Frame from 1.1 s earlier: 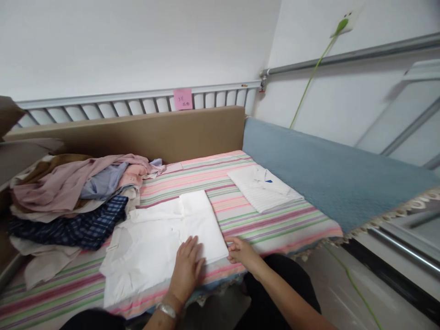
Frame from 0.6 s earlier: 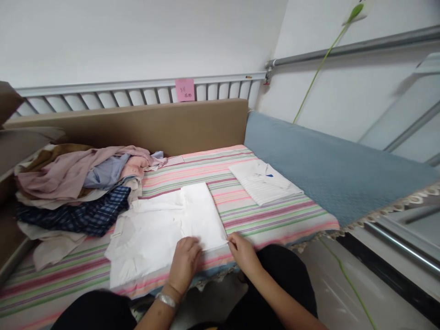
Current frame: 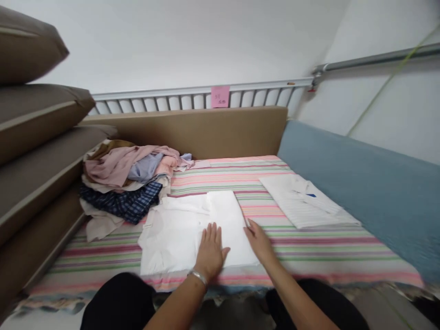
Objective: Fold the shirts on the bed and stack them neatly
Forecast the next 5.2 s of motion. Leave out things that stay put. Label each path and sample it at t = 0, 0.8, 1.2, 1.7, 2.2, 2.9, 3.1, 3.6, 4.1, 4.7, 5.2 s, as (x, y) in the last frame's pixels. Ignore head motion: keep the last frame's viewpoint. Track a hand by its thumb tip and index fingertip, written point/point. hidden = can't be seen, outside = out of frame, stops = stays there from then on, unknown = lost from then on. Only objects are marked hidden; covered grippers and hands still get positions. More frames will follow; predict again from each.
plain white shirt: (196, 235) (230, 232) (232, 234) (202, 234) (195, 232) (189, 235) (192, 234) (189, 221) (210, 227) (208, 236) (208, 238)
left hand: (228, 245)/(221, 226) (262, 262)/(251, 236) (230, 234)/(226, 222) (183, 236)/(199, 233) (178, 249)/(182, 243) (166, 241)/(165, 240) (173, 234)/(172, 237) (181, 207)/(183, 202) (193, 256)/(205, 249) (173, 223)/(172, 229) (167, 237)/(167, 237)
right hand: (245, 227)/(245, 218) (266, 215)/(263, 217) (268, 216)/(263, 208) (198, 224)/(195, 209) (181, 223)/(182, 208) (197, 247)/(191, 231) (203, 277)/(194, 258) (208, 210)/(207, 207) (256, 216)/(242, 214) (238, 218)/(239, 216) (244, 220)/(245, 222)

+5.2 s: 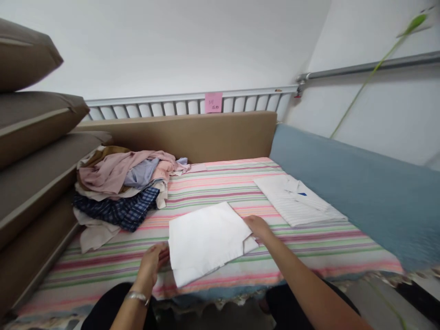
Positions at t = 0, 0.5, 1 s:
left hand: (166, 243)/(167, 244) (178, 242)/(175, 244) (178, 236)/(180, 237)

